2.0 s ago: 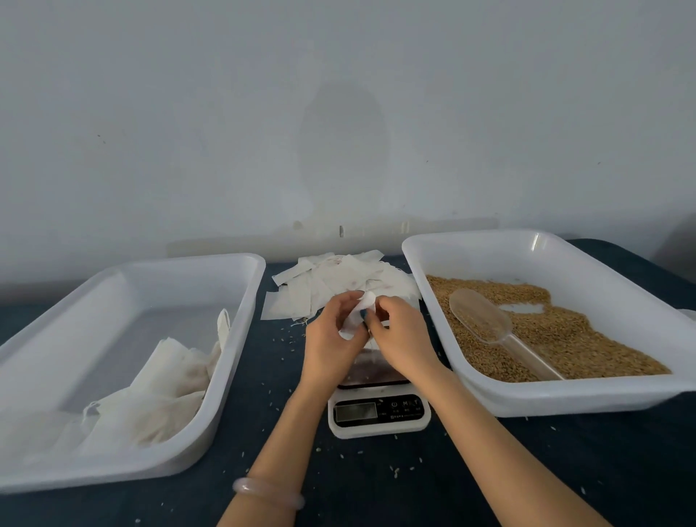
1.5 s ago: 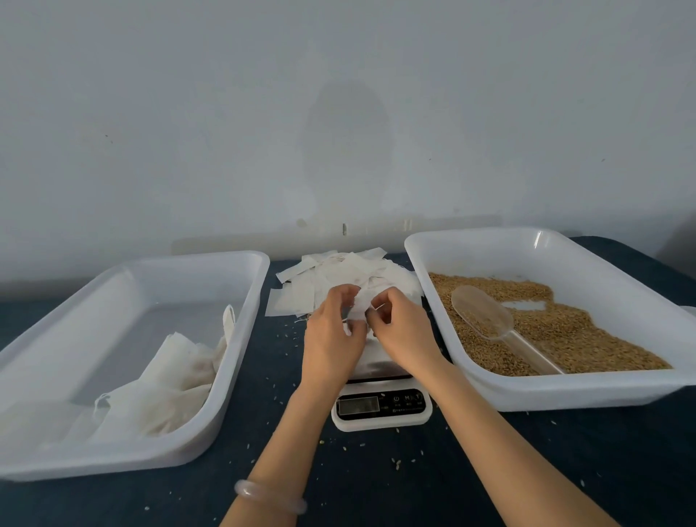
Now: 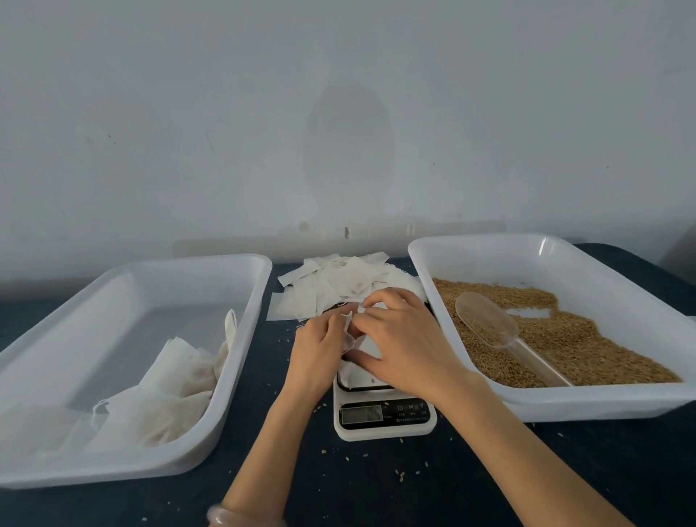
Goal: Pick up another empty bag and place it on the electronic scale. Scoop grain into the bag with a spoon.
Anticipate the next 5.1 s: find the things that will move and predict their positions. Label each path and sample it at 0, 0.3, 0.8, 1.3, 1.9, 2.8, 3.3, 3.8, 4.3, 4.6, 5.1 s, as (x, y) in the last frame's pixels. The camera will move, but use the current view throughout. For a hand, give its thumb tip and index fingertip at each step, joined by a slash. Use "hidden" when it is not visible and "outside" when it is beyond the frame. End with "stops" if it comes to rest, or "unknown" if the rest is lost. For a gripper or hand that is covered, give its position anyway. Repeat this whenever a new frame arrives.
clear plastic scoop: (505, 335) (505, 335) (505, 335) (495, 335) (485, 314) (439, 294) (426, 299) (421, 291) (415, 286) (414, 293) (414, 293)
white drawstring filter bag: (358, 339) (362, 338) (353, 333) (345, 332) (345, 332) (354, 324) (358, 336) (361, 336) (358, 337) (355, 335) (349, 327)
left hand: (335, 315)/(365, 301) (363, 340)/(369, 296) (371, 342)/(371, 322) (360, 342)/(357, 327) (360, 340)/(360, 324) (366, 335)/(367, 328) (374, 343)/(372, 320) (380, 343)/(373, 324) (377, 343)/(369, 325) (374, 341)/(367, 325) (367, 333)/(369, 308)
right hand: (344, 356)/(356, 339) (363, 329)/(352, 321) (396, 290)/(385, 288) (518, 344)/(511, 333) (499, 319)/(504, 321) (458, 292)/(456, 307) (437, 291)/(449, 302) (425, 280)/(448, 287) (424, 274)/(448, 282) (422, 283)/(448, 293) (428, 282)/(444, 300)

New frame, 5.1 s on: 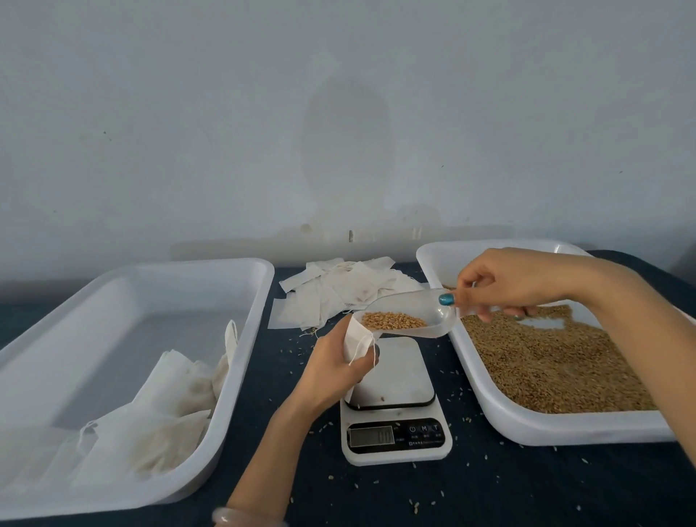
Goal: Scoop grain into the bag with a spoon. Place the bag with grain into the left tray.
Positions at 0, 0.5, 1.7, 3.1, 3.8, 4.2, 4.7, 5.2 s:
clear plastic scoop: (435, 312) (492, 304) (489, 342) stops
white drawstring filter bag: (359, 342) (347, 330) (379, 337) (369, 350) (297, 314) (163, 366) (189, 377) (181, 390)
left hand: (378, 348)/(380, 322) (369, 335)/(370, 339) (368, 327)/(366, 346) (345, 324)/(356, 313) (288, 324)/(304, 302) (169, 384)/(165, 354) (187, 409)/(204, 357) (321, 366)/(345, 325)
right hand: (448, 298)/(462, 315) (485, 296)/(481, 310) (381, 314)/(399, 334) (419, 333)/(400, 325) (310, 331)/(308, 299) (201, 405)/(188, 367) (209, 402)/(203, 391) (334, 377)/(304, 348)

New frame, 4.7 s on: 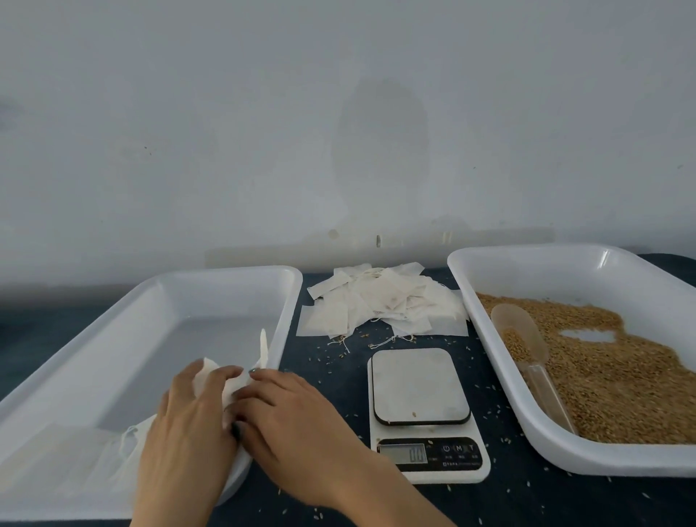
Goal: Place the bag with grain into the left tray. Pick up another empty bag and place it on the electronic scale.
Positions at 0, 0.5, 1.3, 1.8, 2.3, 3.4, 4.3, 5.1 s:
white drawstring filter bag: (221, 386) (213, 398) stops
white drawstring filter bag: hidden hidden (328, 315) (336, 319) (340, 317) (393, 339) (415, 351) (419, 343)
left hand: (219, 419)/(235, 366) (350, 379)/(374, 337) (346, 344)/(332, 319) (336, 345)/(332, 347) (326, 335)/(331, 319) (378, 328)/(371, 307) (418, 355)/(421, 350) (408, 349)/(418, 324)
right hand: (240, 413)/(233, 401) (363, 390)/(332, 360) (438, 354)/(426, 338) (436, 351)/(421, 335) (411, 341)/(399, 330) (412, 343)/(419, 338) (414, 336)/(422, 351) (415, 332)/(416, 338)

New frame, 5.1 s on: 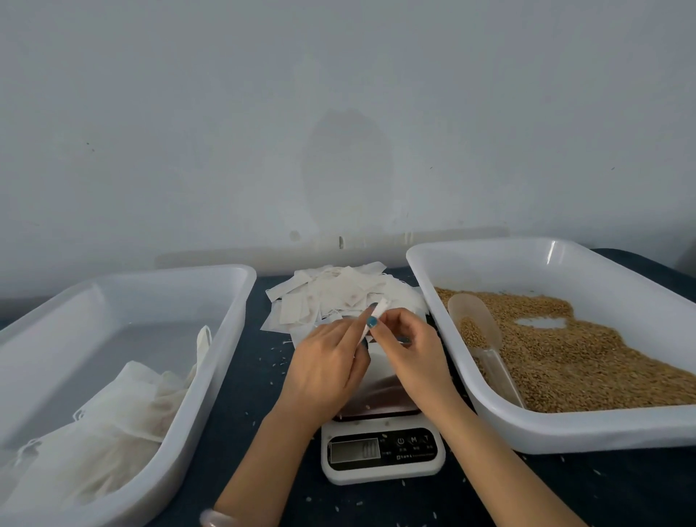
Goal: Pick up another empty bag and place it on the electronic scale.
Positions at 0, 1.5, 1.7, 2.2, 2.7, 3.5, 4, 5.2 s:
white drawstring filter bag: (373, 331) (364, 332) (363, 325) (366, 344) (356, 347) (354, 353) (355, 343) (339, 337)
left hand: (361, 338)/(372, 312) (359, 342)/(362, 305) (339, 342)/(353, 297) (351, 344)/(370, 325) (333, 327)/(353, 301) (330, 323)/(351, 300) (384, 363)/(359, 316) (338, 352)/(339, 328)
right hand: (367, 318)/(369, 325) (361, 338)/(363, 335) (363, 348)/(376, 349) (368, 339)/(377, 335) (369, 341)/(365, 337) (352, 354)/(368, 342) (361, 334)/(367, 333) (339, 352)/(341, 316)

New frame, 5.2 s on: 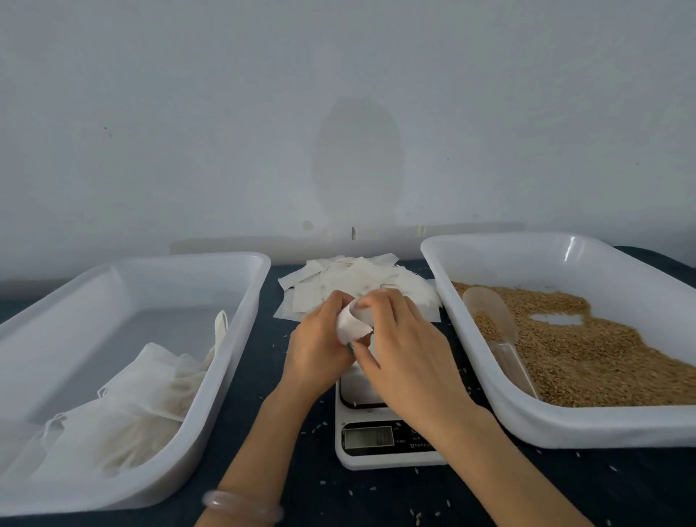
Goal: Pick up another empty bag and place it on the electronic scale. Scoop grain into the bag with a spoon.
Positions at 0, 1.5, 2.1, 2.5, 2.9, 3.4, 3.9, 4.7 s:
clear plastic scoop: (499, 336) (501, 323) (497, 287) (441, 285) (423, 309) (421, 305) (411, 295) (418, 306)
white drawstring filter bag: (355, 326) (357, 323) (346, 314) (349, 314) (339, 322) (351, 329) (349, 327) (339, 316)
left hand: (353, 340)/(354, 317) (369, 333)/(358, 309) (368, 314)/(353, 307) (371, 319)/(357, 307) (361, 332)/(348, 311) (369, 341)/(357, 317) (371, 336)/(360, 314) (361, 319)/(356, 305)
right hand: (355, 340)/(358, 305) (494, 326)/(510, 346) (508, 294)/(504, 311) (465, 278)/(450, 294) (443, 294)/(433, 305) (440, 285)/(441, 296) (415, 274)/(432, 285) (444, 295)/(446, 316)

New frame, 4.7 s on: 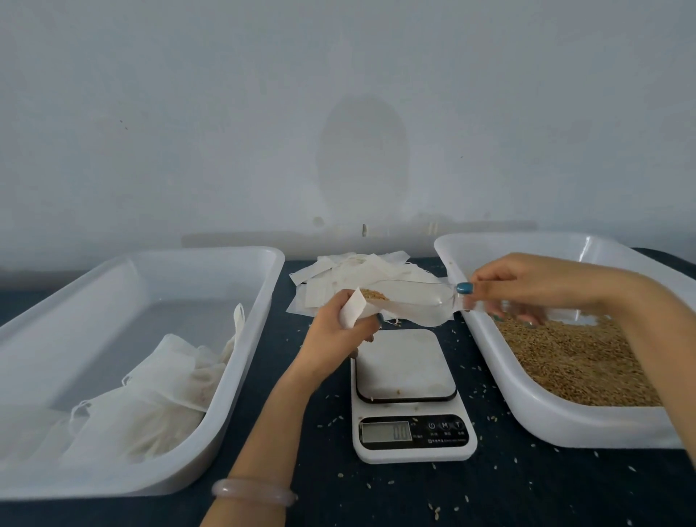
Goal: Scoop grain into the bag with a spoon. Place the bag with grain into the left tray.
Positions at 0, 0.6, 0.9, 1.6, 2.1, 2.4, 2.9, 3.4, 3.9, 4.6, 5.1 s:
clear plastic scoop: (440, 302) (521, 291) (527, 346) (520, 337) stops
white drawstring filter bag: (356, 312) (346, 316) (370, 316) (396, 342) (399, 346) (398, 349) (398, 340) (367, 335) (208, 337) (208, 344) (208, 344)
white drawstring filter bag: hidden hidden hidden hidden hidden hidden hidden hidden (352, 318) (356, 315) (328, 293)
left hand: (378, 315)/(373, 301) (346, 281)/(378, 287) (379, 296)/(385, 305) (393, 309)/(391, 302) (366, 299)/(373, 302) (367, 302)/(371, 304) (373, 307)/(378, 296) (349, 312)/(373, 315) (187, 329)/(206, 324) (333, 326)/(336, 327) (315, 306)/(317, 309)
right hand: (466, 292)/(466, 313) (516, 278)/(526, 313) (513, 326)/(553, 356) (401, 322)/(410, 285) (433, 316)/(424, 299) (433, 316)/(426, 304) (411, 329)/(419, 305) (408, 318)/(405, 320) (409, 323)/(403, 323) stops

